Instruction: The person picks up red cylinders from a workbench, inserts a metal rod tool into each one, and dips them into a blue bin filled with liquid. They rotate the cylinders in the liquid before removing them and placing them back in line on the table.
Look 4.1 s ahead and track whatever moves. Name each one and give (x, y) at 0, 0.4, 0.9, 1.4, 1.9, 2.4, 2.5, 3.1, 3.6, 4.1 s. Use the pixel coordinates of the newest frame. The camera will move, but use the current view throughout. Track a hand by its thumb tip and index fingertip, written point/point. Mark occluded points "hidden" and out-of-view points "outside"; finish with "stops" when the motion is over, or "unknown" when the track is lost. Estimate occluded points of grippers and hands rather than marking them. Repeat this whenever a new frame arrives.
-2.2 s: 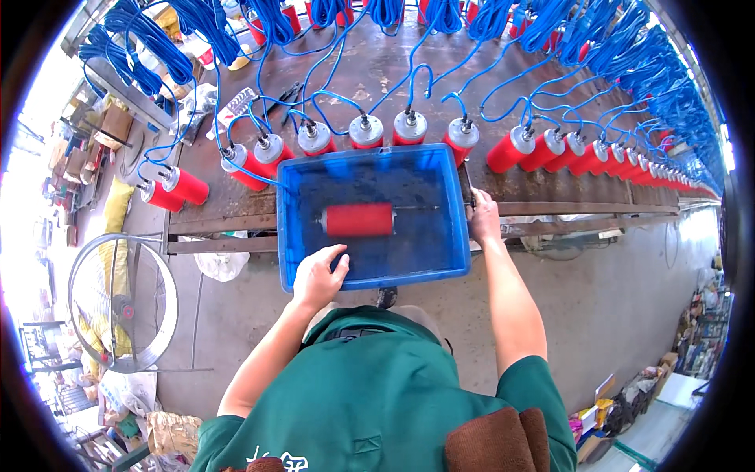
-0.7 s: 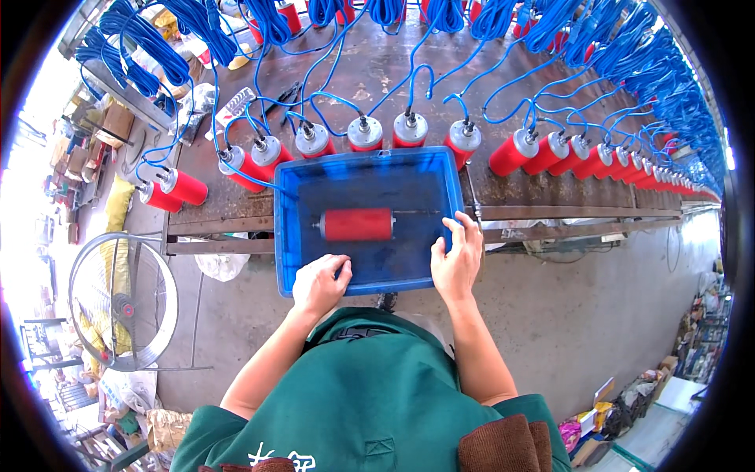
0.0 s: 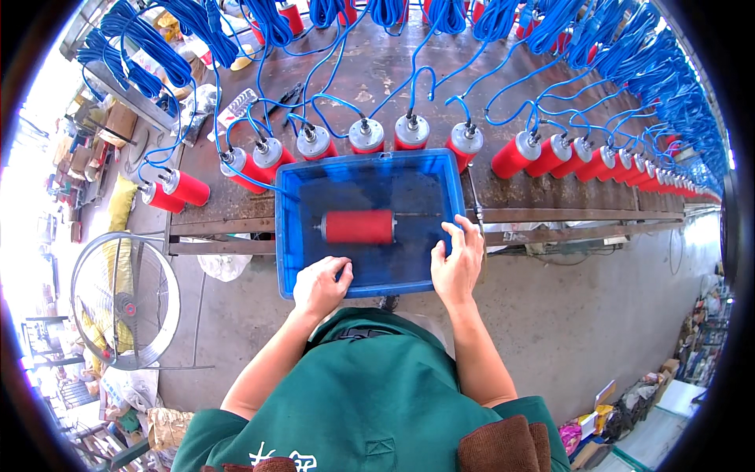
red cylinder with blue cable: (357, 227) (357, 227) (357, 227) (357, 227) (364, 225) (333, 222) (320, 221) (277, 236) stops
metal T-handle rod tool: (418, 215) (418, 215) (418, 215) (418, 215) (418, 215) (391, 226) (379, 222) (336, 226) (321, 223) (322, 224)
left hand: (351, 266)/(348, 262) (350, 266)/(348, 262) (350, 265)/(347, 262) (354, 243)/(356, 211) (357, 245)/(376, 205) (321, 242)/(358, 204) (306, 242)/(346, 201) (275, 259)/(302, 217) stops
right hand: (443, 244)/(448, 224) (442, 245)/(447, 225) (441, 245)/(446, 226) (440, 242)/(446, 225) (442, 238)/(451, 222) (441, 233)/(448, 219) (423, 229)/(425, 216) (355, 234)/(364, 225) (338, 229)/(344, 234) (344, 239)/(336, 213)

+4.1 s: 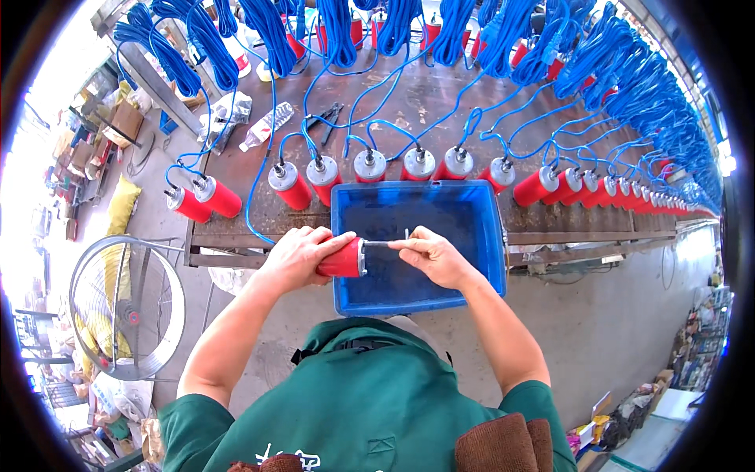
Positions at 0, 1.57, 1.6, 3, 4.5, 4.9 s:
red cylinder with blue cable: (326, 256) (334, 257) (333, 257) (340, 257) (257, 198) (258, 195)
metal T-handle rod tool: (388, 243) (382, 248) (381, 248) (379, 252) (453, 274) (440, 273)
left hand: (323, 280)/(353, 235) (329, 276)/(360, 235) (329, 277)/(360, 236) (328, 279)/(366, 238) (271, 190)/(243, 179) (271, 191)/(243, 176)
right hand: (402, 258)/(392, 233) (384, 257)/(387, 245) (385, 258)/(387, 244) (356, 261)/(367, 253) (440, 275)/(441, 283) (428, 275)/(429, 282)

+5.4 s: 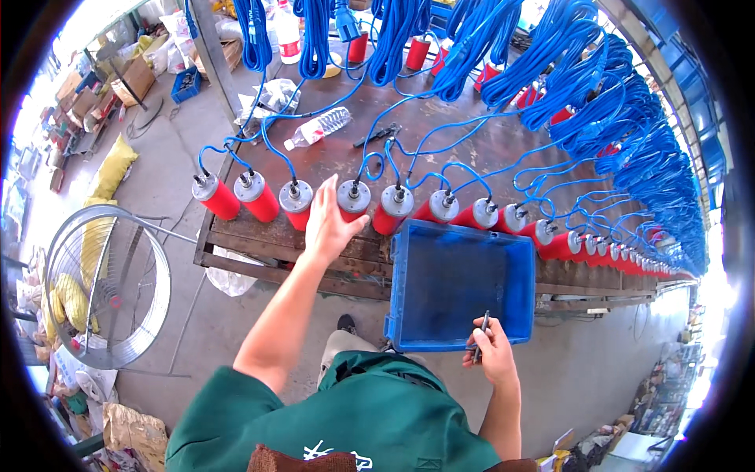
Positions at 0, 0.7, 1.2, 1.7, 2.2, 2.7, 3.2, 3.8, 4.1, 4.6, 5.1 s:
red cylinder with blue cable: (353, 203) (347, 247) (381, 292) (379, 292) (381, 294) (382, 294) (385, 296) (384, 295) (383, 296) (379, 294) (377, 294)
metal T-handle rod tool: (481, 336) (482, 317) (487, 316) (455, 302) (452, 292) (452, 291) (451, 292) stops
left hand: (365, 216)/(337, 175) (358, 251)/(326, 222) (355, 279)/(349, 272) (350, 275)/(357, 273) (354, 275)/(360, 273) (353, 273)/(361, 272) (356, 276)/(362, 272) (356, 276)/(361, 273) (355, 277)/(360, 273) stops
right hand: (480, 330)/(477, 323) (481, 328)/(482, 315) (493, 327)/(501, 313) (473, 305)/(472, 292) (467, 297)/(465, 287) (476, 287)/(467, 302) (478, 287)/(475, 315) (479, 290)/(469, 311) (470, 301)/(467, 298) (450, 313)/(455, 293) (461, 310)/(465, 292)

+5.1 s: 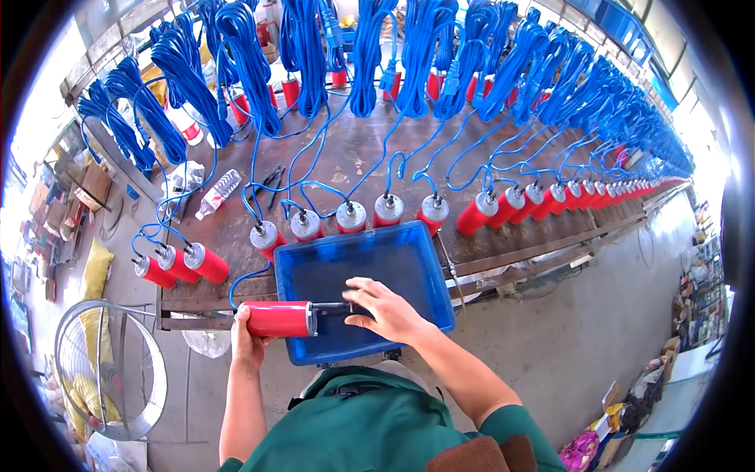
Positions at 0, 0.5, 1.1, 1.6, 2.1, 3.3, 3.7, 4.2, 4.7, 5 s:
red cylinder with blue cable: (278, 319) (281, 319) (285, 316) (284, 314) (279, 315) (283, 314) (284, 314) (284, 314) (285, 312) (294, 308)
metal T-handle rod tool: (336, 306) (338, 305) (338, 302) (342, 297) (339, 295) (342, 291) (341, 292) (342, 291) (344, 287) (344, 283)
metal air nozzle with hose: (449, 264) (449, 264) (449, 264) (449, 264) (447, 252) (406, 294) (386, 318) (383, 319) (394, 313) (503, 262)
left hand: (244, 305)/(260, 304) (244, 306)/(261, 304) (250, 302)/(265, 300) (248, 302)/(262, 299) (242, 307)/(258, 302) (245, 304)/(265, 302) (245, 305)/(264, 302) (247, 304)/(265, 302) (251, 305)/(263, 302) (270, 304)/(261, 301)
right hand: (349, 315)/(350, 297) (348, 315)/(354, 296) (356, 322)/(353, 302) (349, 283)/(352, 289) (449, 256)/(457, 252) (394, 281)/(391, 281) (374, 281)/(368, 284) (374, 279)/(366, 281) (375, 281)/(374, 276) (481, 262)/(470, 259)

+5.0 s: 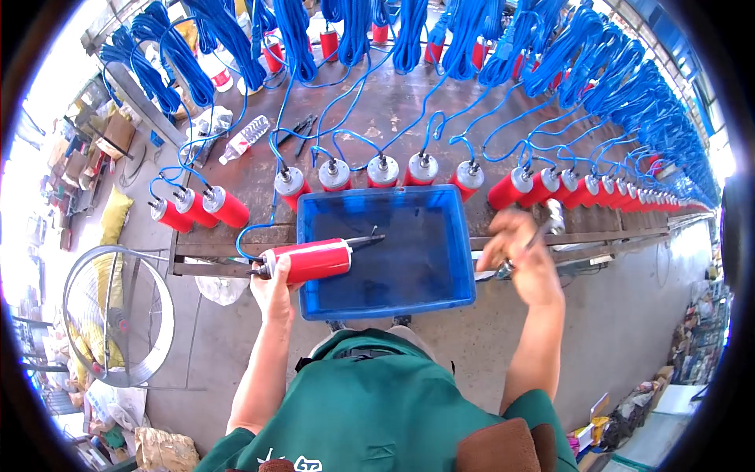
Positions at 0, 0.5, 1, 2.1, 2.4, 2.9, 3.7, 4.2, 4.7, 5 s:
red cylinder with blue cable: (310, 261) (376, 250) (366, 244) (369, 249) (372, 248) (372, 248) (375, 260) (380, 267) stops
metal T-handle rod tool: (366, 240) (426, 241) (422, 234) (422, 235) (422, 235) (422, 235) (421, 248) (424, 258) (422, 267) (422, 267)
metal air nozzle with hose: (533, 240) (508, 275) (484, 224) (473, 231) (473, 231) (473, 231) hidden hidden hidden hidden
left hand: (285, 255)/(276, 251) (360, 237)/(348, 236) (350, 263)/(340, 256) (381, 286)/(369, 264) (384, 286)/(372, 264) (386, 287)/(373, 265) (402, 286)/(391, 260) (406, 285)/(396, 270) (406, 292)/(402, 277) (406, 293)/(402, 276)
right hand: (511, 236)/(500, 231) (499, 291)/(499, 287) (486, 249)/(490, 227) (457, 272)/(464, 252) (459, 272)/(464, 252) (459, 272)/(463, 254) (461, 271)/(464, 254) (465, 270)/(466, 254) stops

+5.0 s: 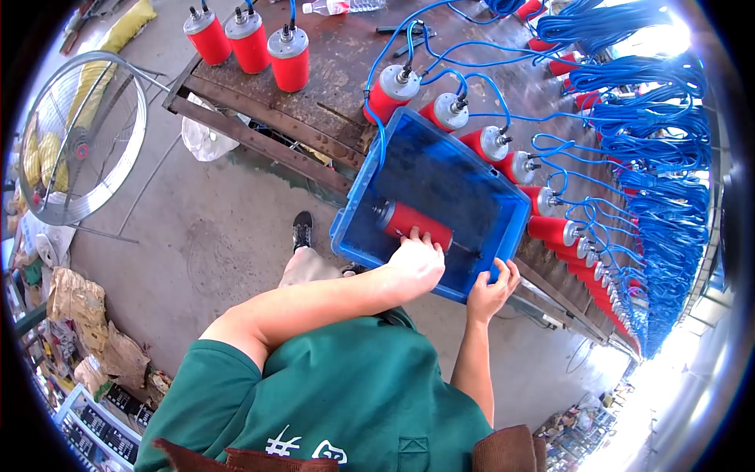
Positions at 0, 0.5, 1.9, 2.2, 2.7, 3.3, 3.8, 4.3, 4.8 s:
red cylinder with blue cable: (418, 227) (417, 226) (416, 229) (416, 229) (415, 229) (415, 227) (415, 227) (414, 227) (404, 214)
left hand: (430, 263)/(432, 242) (429, 265)/(431, 243) (427, 265)/(432, 245) (427, 265)/(431, 244) (425, 265)/(430, 244) (426, 265)/(430, 244) (425, 264)/(430, 243) (419, 231)/(425, 217) (388, 227)/(424, 201)

